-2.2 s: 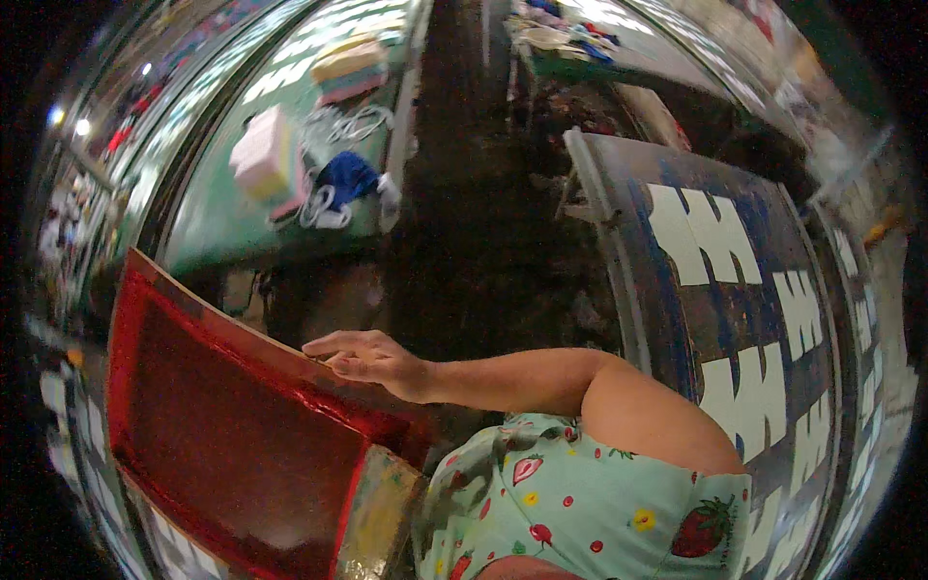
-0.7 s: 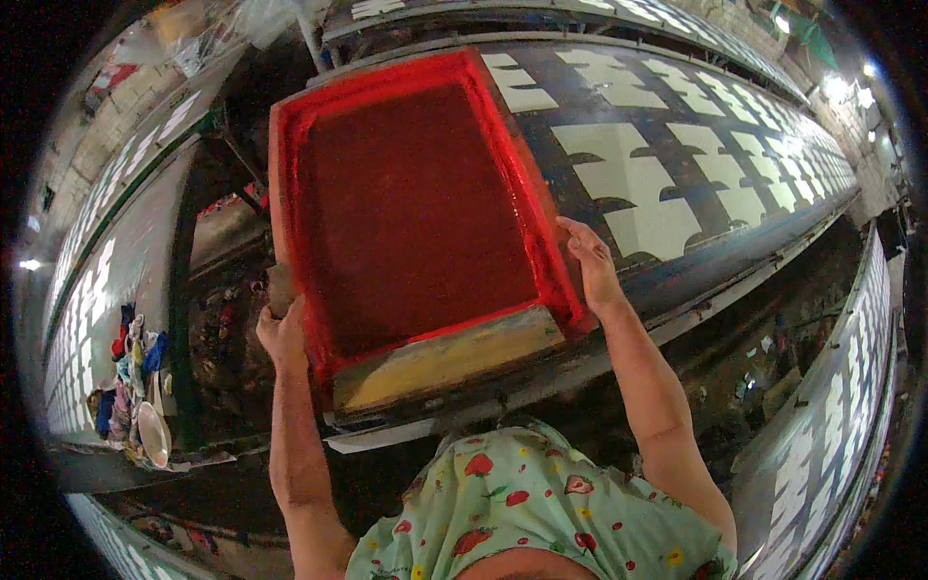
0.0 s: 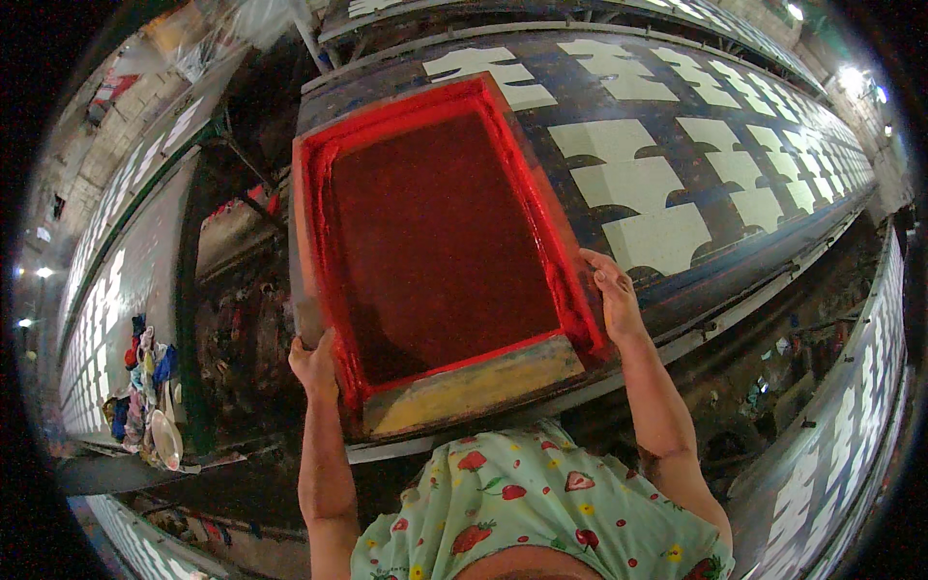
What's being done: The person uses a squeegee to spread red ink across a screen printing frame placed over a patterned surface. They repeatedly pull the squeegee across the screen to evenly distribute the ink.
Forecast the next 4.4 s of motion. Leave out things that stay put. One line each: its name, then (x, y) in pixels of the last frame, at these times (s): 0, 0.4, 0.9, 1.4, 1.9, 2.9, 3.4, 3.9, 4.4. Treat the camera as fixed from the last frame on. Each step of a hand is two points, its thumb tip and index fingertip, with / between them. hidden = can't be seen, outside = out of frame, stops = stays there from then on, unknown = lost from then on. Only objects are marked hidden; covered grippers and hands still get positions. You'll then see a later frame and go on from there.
red screen printing frame: (435, 246) (444, 252) (441, 258) (421, 268) (426, 259) (428, 251) (433, 258) (439, 262) (440, 250)
wooden squeegee with yellow stains: (473, 389) (473, 388) (466, 384) (473, 383) (447, 295) (409, 134) (438, 238) (475, 371) (472, 388)
left hand: (327, 327)/(316, 325) (325, 331)/(314, 328) (339, 325)/(324, 321) (337, 317)/(317, 309) (333, 324)/(317, 314) (318, 349)/(313, 331) (320, 327)/(315, 323) (342, 316)/(312, 311) (332, 323)/(317, 321)
right hand: (594, 273)/(582, 251) (570, 296)/(572, 263) (503, 396)/(474, 381) (493, 386)/(466, 372) (458, 297)/(436, 286) (412, 138)/(401, 134) (446, 240)/(429, 233) (479, 387)/(463, 367) (526, 362)/(521, 330)

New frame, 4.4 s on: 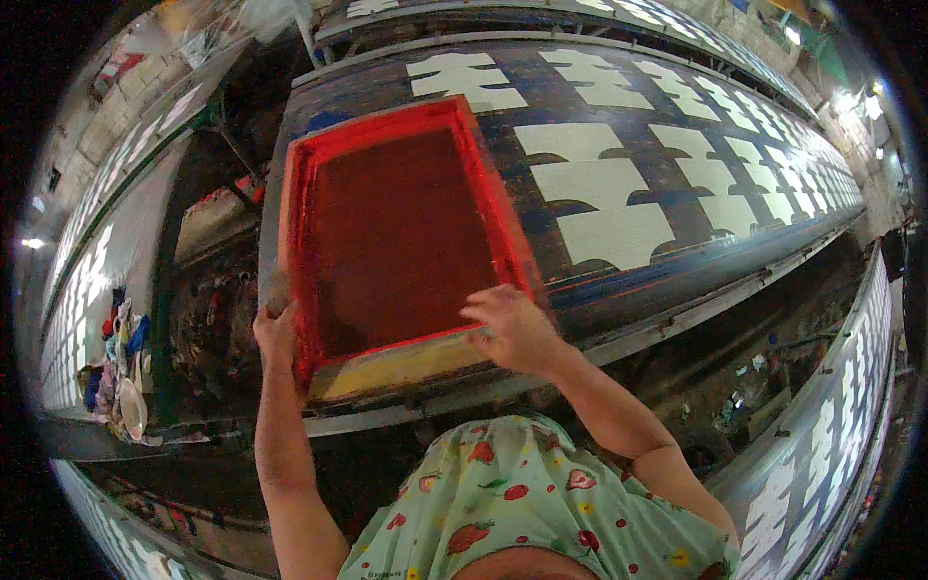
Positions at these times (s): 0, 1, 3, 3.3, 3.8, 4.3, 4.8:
red screen printing frame: (402, 239) (403, 224) (589, 193) (600, 194) (596, 191) (588, 190) (577, 194)
wooden squeegee with yellow stains: (413, 367) (418, 370) (642, 298) (647, 277) (638, 280) (568, 150) (546, 101)
left hand: (293, 302)/(281, 300) (288, 305)/(281, 301) (517, 249)/(488, 254) (524, 234)/(488, 227) (513, 236)/(488, 229) (508, 248)/(485, 238) (499, 261)/(481, 259)
right hand: (468, 344)/(465, 313) (534, 272)/(524, 245) (668, 307)/(653, 292) (658, 296)/(641, 273) (652, 286)/(630, 272) (574, 153)/(556, 145) (549, 102)/(537, 95)

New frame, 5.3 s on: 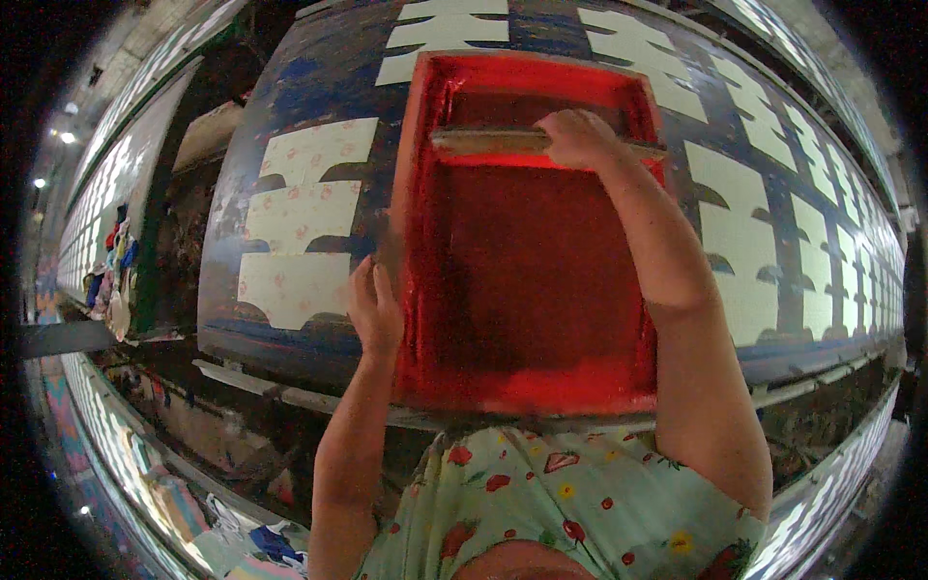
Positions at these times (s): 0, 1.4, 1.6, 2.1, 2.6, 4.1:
red screen printing frame: (534, 220) (556, 231) (547, 229) (549, 231) (635, 230) (726, 249)
wooden squeegee with yellow stains: (548, 144) (517, 367) (514, 371) (526, 387) (605, 379) (733, 374)
left hand: (378, 270)/(367, 259) (380, 249)/(344, 245) (376, 255)/(342, 249) (385, 268)/(368, 262) (455, 255)/(434, 244) (653, 278)/(623, 273)
right hand: (550, 147)/(540, 135) (655, 348)/(670, 323) (647, 335)/(666, 300) (666, 334)/(671, 309) (728, 321)/(728, 301) (748, 389)/(743, 373)

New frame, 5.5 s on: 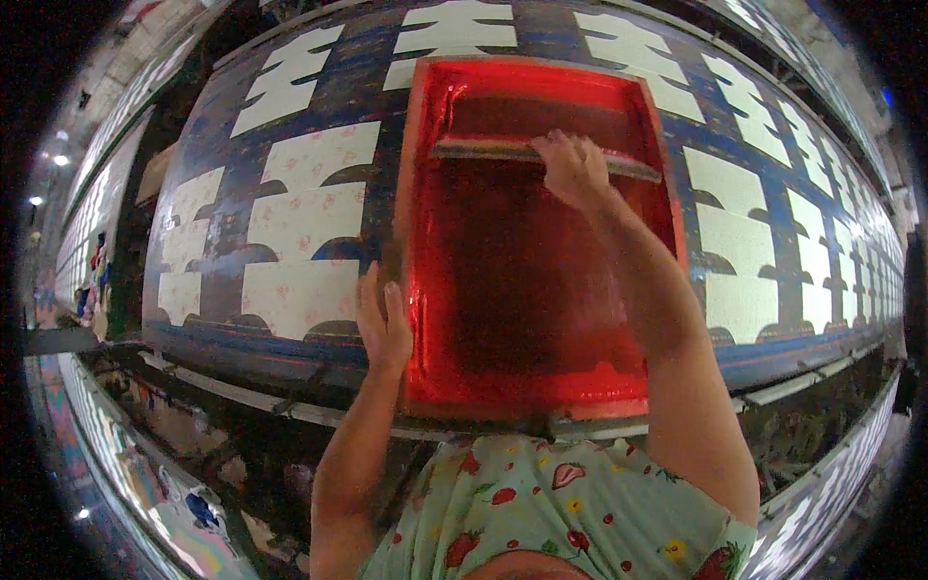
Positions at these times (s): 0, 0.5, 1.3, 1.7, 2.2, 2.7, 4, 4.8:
red screen printing frame: (539, 229) (536, 223) (545, 241) (552, 241) (545, 220) (557, 236) (709, 243) (750, 253)
wooden squeegee with yellow stains: (547, 155) (545, 83) (557, 261) (554, 368) (545, 395) (528, 382) (693, 380) (735, 378)
left hand: (389, 284)/(374, 263) (389, 294)/(368, 272) (394, 271)/(374, 249) (412, 260)/(378, 237) (403, 264)/(366, 253) (389, 269)/(358, 263) (592, 278)/(571, 266) (672, 292)/(649, 283)
right hand: (556, 162)/(538, 143) (548, 83)/(533, 69) (563, 269)/(553, 257) (546, 382)/(542, 359) (549, 431)/(548, 399) (660, 334)/(672, 305) (768, 325)/(767, 311) (790, 328)/(793, 315)

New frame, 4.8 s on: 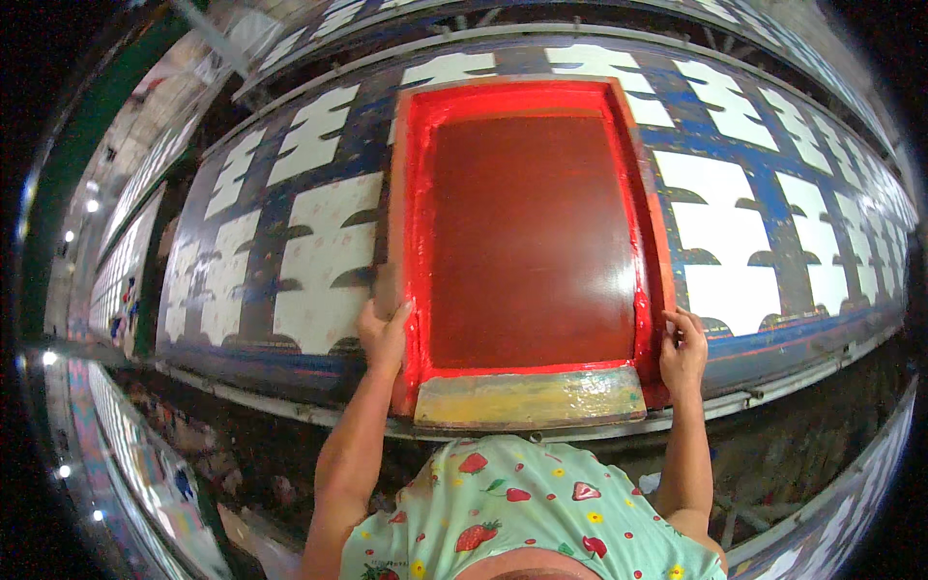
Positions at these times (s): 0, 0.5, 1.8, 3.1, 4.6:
wooden squeegee with yellow stains: (529, 399) (528, 386) (525, 205) (537, 241) (526, 392)
left hand: (411, 303)/(394, 297) (425, 298)/(404, 299) (386, 304)/(391, 285) (394, 295)/(388, 281) (400, 294)/(387, 293)
right hand: (667, 331)/(664, 313) (557, 408)/(539, 384) (536, 211)/(519, 194) (539, 241)/(539, 241) (651, 329)/(661, 297)

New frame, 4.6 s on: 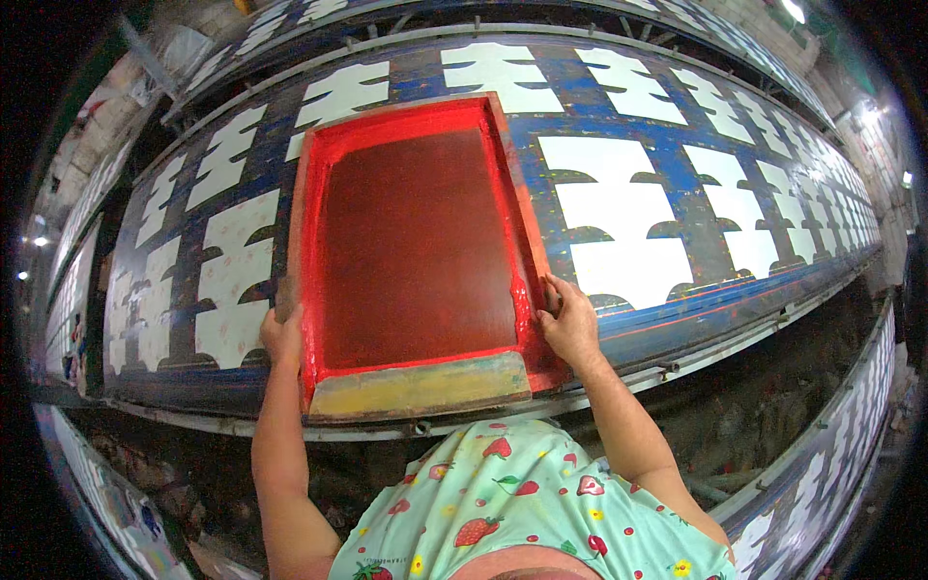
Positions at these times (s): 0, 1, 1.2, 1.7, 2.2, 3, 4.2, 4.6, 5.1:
red screen printing frame: (418, 249) (525, 223) (580, 220) (624, 221) (608, 227) (618, 232) (604, 217) (609, 218) (615, 232)
wooden squeegee with yellow stains: (420, 387) (534, 365) (595, 357) (642, 349) (659, 341) (654, 344) (576, 111) (588, 131) (637, 255)
left hand: (298, 303)/(289, 304) (379, 279)/(365, 273) (448, 276)/(432, 270) (505, 276)/(488, 274) (512, 277)/(495, 276) (509, 214)/(500, 210) (501, 243)/(491, 230) (499, 232)/(495, 224) (507, 220)/(497, 230)
right hand: (541, 313)/(548, 280) (651, 284)/(643, 266) (688, 282)/(682, 266) (713, 281)/(709, 265) (682, 365)/(675, 340) (665, 356)/(654, 332) (587, 112)/(574, 105) (597, 136)/(591, 131) (649, 261)/(635, 250)

